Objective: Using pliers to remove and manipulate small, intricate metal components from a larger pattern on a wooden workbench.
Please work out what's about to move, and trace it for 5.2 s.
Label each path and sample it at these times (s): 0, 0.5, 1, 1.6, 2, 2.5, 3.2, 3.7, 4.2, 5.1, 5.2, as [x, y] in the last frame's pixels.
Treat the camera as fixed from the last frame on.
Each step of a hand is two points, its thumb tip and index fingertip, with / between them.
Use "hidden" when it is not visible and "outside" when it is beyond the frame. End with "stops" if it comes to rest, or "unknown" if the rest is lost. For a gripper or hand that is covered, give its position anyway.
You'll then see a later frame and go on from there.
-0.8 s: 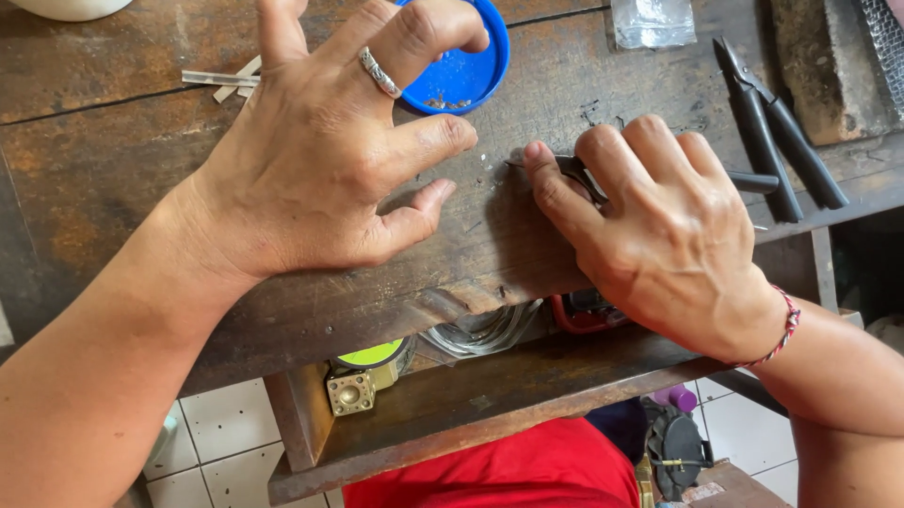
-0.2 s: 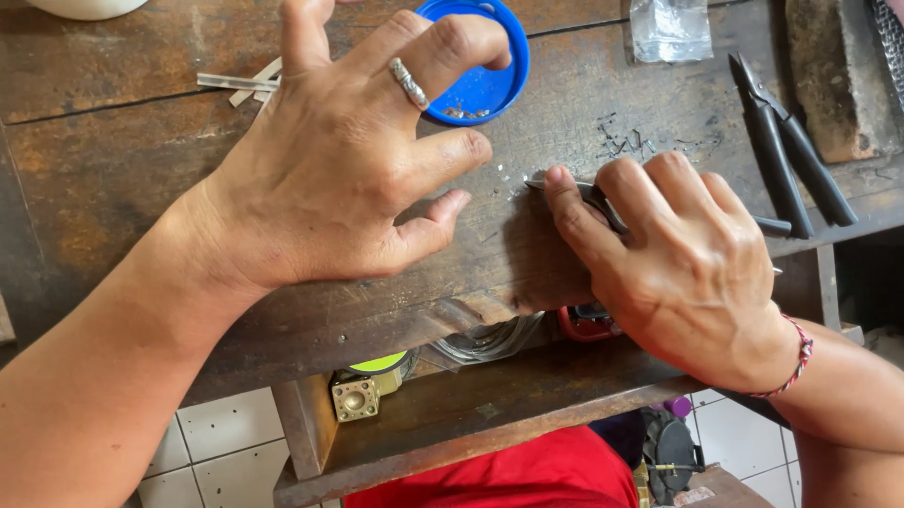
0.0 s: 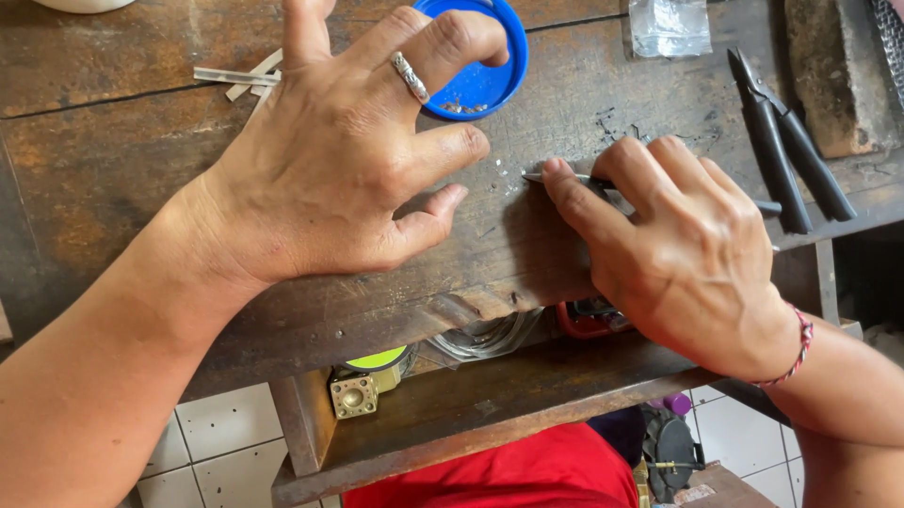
black-handled pliers: [600, 185] [608, 184] [597, 192] [604, 168] [604, 166] [589, 149] [593, 129] [588, 121] [592, 134] [599, 161] [598, 163]
left hand: [458, 180]/[448, 158] [459, 187]/[475, 153] [461, 189]/[466, 157] [475, 227]/[484, 170] [475, 226]/[488, 176] [473, 224]/[470, 172] [471, 221]/[468, 172] [475, 214]/[470, 168] [468, 215]/[474, 166] [481, 245]/[486, 179] [478, 242]/[484, 172]
right hand: [611, 188]/[548, 164] [599, 189]/[555, 163] [586, 196]/[545, 163] [580, 166]/[549, 152] [589, 162]/[545, 151] [568, 154]/[524, 144] [573, 129]/[523, 135] [562, 119]/[517, 134] [550, 138]/[521, 140] [565, 157]/[538, 151] [567, 157]/[536, 150]

